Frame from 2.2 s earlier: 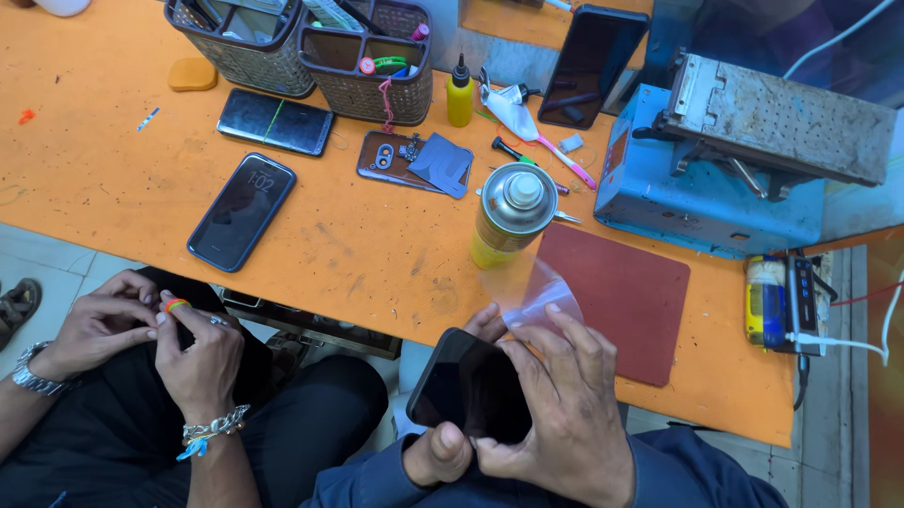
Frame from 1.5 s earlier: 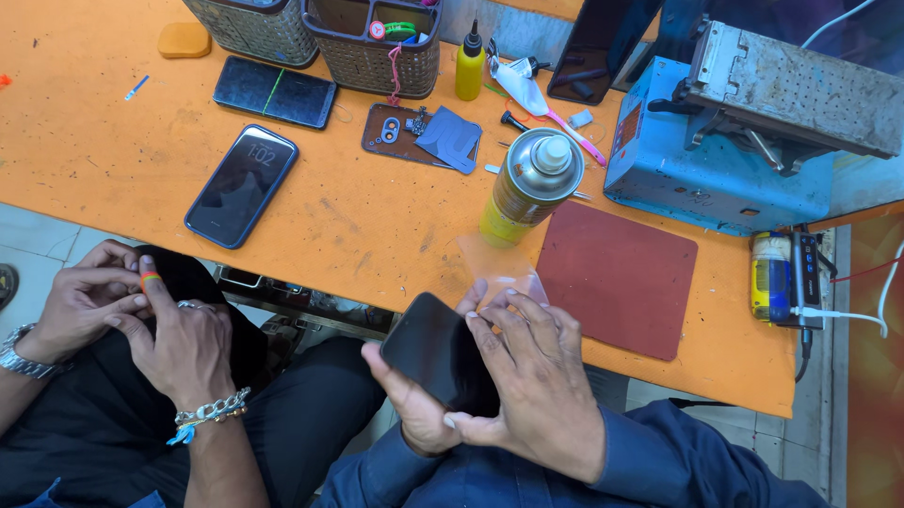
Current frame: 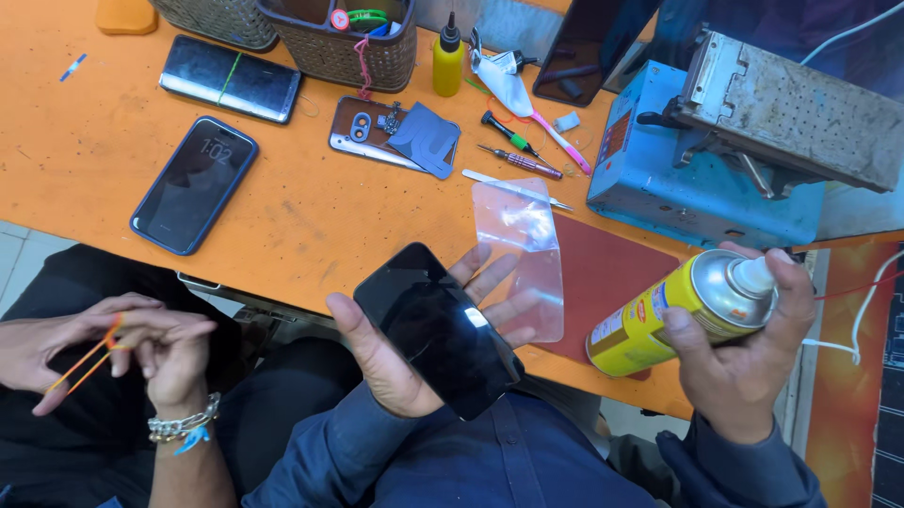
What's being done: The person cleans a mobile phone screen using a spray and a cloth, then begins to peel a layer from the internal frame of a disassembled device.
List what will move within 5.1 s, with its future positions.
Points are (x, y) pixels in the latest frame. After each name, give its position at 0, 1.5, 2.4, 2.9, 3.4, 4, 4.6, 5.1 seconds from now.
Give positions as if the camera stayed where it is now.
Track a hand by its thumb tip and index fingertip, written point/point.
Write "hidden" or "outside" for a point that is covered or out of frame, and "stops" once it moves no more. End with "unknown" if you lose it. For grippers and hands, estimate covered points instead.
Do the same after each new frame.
black smartphone: (439, 332) (471, 343) (499, 363) (495, 369) (498, 379) (500, 381) (504, 381) (508, 380)
clear plastic film sheet: (518, 260) (553, 288) (586, 339) (583, 345) (603, 351) (616, 361) (617, 362) (604, 355)
yellow spray can: (682, 309) (785, 334) (721, 303) stops
left hand: (319, 303)/(487, 248) (373, 292)/(523, 273) (425, 302)/(522, 302) (430, 304)/(499, 290) (435, 317)/(503, 304) (432, 324)/(504, 310) (447, 316)/(517, 311) (441, 323)/(514, 315)
right hand: (663, 315)/(762, 269) (810, 343)/(841, 322) (569, 383)/(564, 381) (549, 385)/(547, 388) (551, 405)/(550, 413) (558, 417)/(556, 420) (556, 408)/(550, 410) (561, 411)/(559, 409)

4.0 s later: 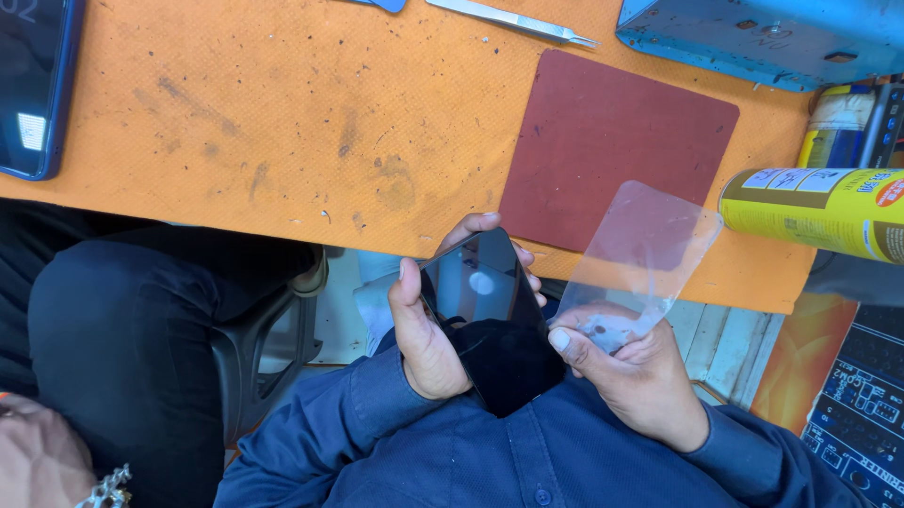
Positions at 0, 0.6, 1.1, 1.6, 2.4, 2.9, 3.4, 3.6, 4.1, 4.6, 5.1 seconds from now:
clear plastic film sheet: (638, 265) (641, 268) (625, 260) (631, 270) (638, 281) (649, 274) (649, 268) (650, 280) (649, 274) (641, 274) (637, 268)
left hand: (391, 260)/(492, 218) (412, 244)/(511, 219) (404, 259)/(506, 227) (397, 264)/(502, 227) (403, 262)/(501, 227) (399, 265)/(498, 227) (396, 279)/(499, 238) (388, 275)/(491, 234) (384, 279)/(486, 233) (388, 271)/(490, 228) (403, 252)/(501, 224)
right hand: (562, 336)/(559, 335) (561, 327)/(553, 326) (567, 330)/(564, 326) (567, 332)/(564, 335) (552, 331)/(547, 329) (554, 321)/(546, 321) (560, 338)/(556, 338) (553, 345)/(551, 342) (558, 340)/(556, 335) (551, 331)/(547, 330) (550, 320)/(543, 317)

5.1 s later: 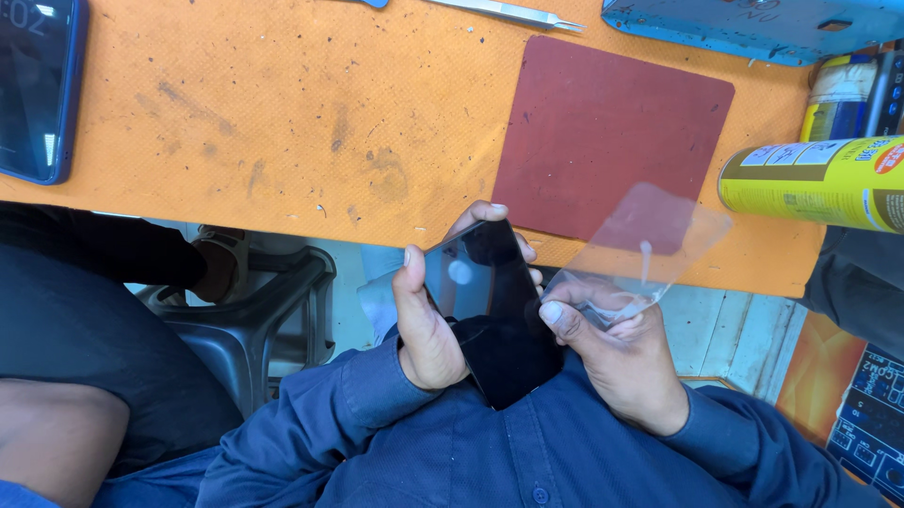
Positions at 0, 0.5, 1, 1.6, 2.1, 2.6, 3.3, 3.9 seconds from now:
clear plastic film sheet: (636, 257) (640, 255) (649, 255) (641, 257) (643, 265) (643, 253) (653, 272) (646, 276)
left hand: (396, 243)/(495, 214) (400, 245)/(499, 216) (380, 264)/(483, 220) (397, 265)/(496, 230) (383, 269)/(482, 227) (397, 264)/(496, 231) (403, 259)/(508, 226) (409, 263)/(511, 234)
right hand: (549, 311)/(542, 309) (549, 302)/(543, 306) (559, 330)/(552, 327) (551, 317)/(545, 317) (550, 326)/(551, 324) (552, 321)/(549, 319) (556, 310)/(548, 309) (551, 327)/(550, 320)

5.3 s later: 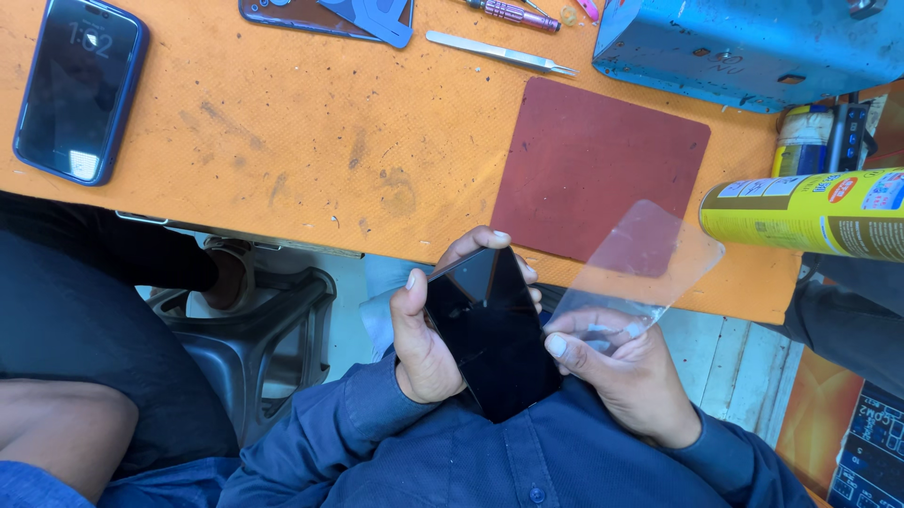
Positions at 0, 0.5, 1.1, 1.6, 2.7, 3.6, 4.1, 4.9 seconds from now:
black smartphone: (493, 333) (494, 336) (493, 334) (494, 332) (501, 322) (483, 308) (489, 306) (491, 312)
clear plastic film sheet: (638, 275) (646, 286) (644, 295) (626, 287) (605, 248) (575, 224) (591, 219) (583, 243)
yellow spray can: (816, 213) (816, 213) (816, 213) (816, 213) (816, 213) (788, 325) (675, 375) (891, 235)
left hand: (405, 269)/(499, 241) (412, 270)/(508, 244) (402, 271)/(495, 246) (415, 265)/(509, 243) (403, 264)/(508, 223) (369, 248)/(500, 214) (371, 243)/(511, 208) (389, 237)/(512, 222)
right hand: (556, 344)/(551, 336) (550, 327)/(545, 328) (551, 348)/(548, 339) (546, 326)/(543, 323) (553, 322)/(549, 308) (739, 349)/(898, 278) (644, 413)/(673, 335) (868, 260)/outside

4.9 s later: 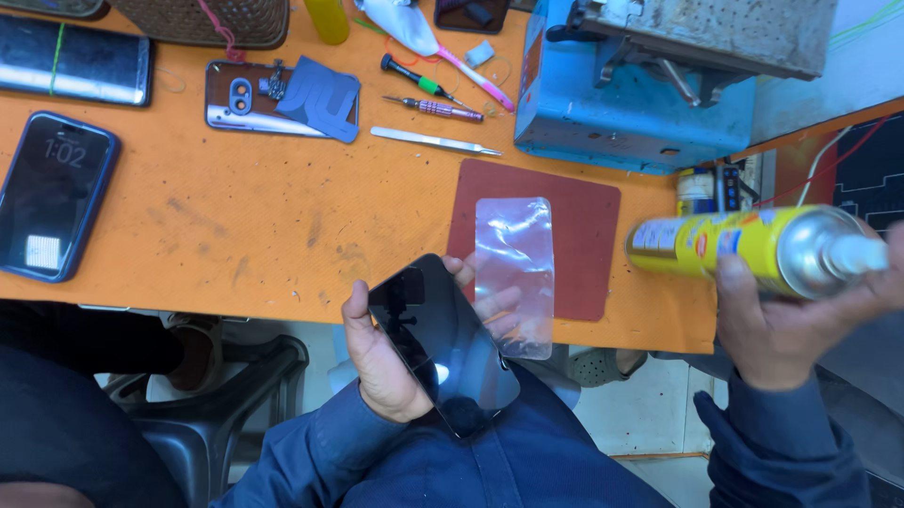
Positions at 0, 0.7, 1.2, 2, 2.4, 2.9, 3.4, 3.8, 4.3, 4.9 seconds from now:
black smartphone: (444, 344) (456, 348) (457, 349) (462, 355) (467, 353) (472, 358) stops
clear plastic film sheet: (514, 277) (531, 289) (531, 297) (557, 297) (566, 298) (557, 292) (564, 308) (560, 297) (557, 298) (558, 311)
yellow spray can: (753, 248) (722, 227) stops
left hand: (348, 286)/(455, 265) (380, 284)/(472, 274) (386, 278)/(453, 254) (391, 285)/(461, 267) (398, 287)/(468, 270) (398, 294)/(468, 274) (396, 297)/(471, 278) (392, 299)/(466, 279) stops
right hand: (745, 270)/(866, 251) (538, 335)/(526, 326) (517, 336)/(513, 336) (512, 352)/(508, 355) (516, 346)/(510, 349) (518, 345)/(514, 345) (514, 350)/(509, 350) (513, 348)/(509, 352) (512, 342)/(506, 344) (511, 357)/(508, 360)

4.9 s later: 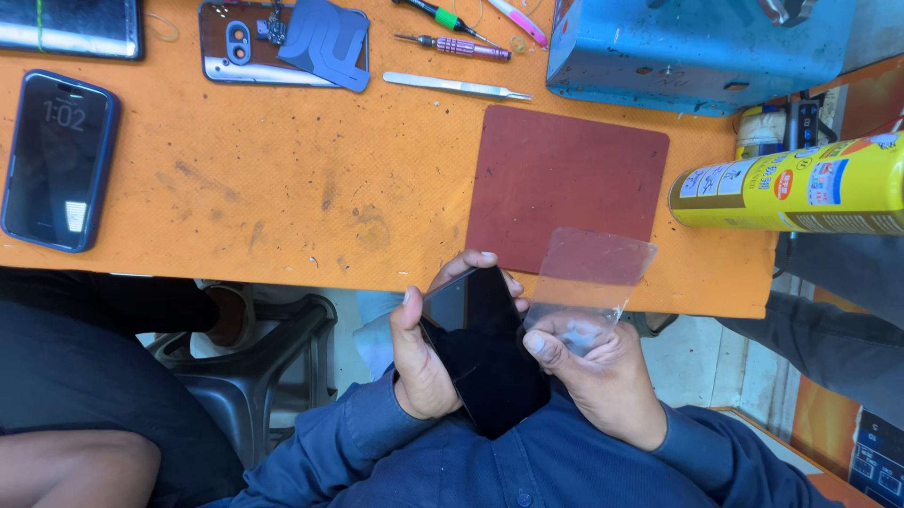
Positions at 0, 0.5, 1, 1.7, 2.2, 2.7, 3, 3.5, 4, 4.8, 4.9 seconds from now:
clear plastic film sheet: (586, 289) (572, 263) (591, 279) (581, 287) (582, 274) (581, 280) (566, 265) (578, 267) (589, 277) (586, 283) (603, 283)

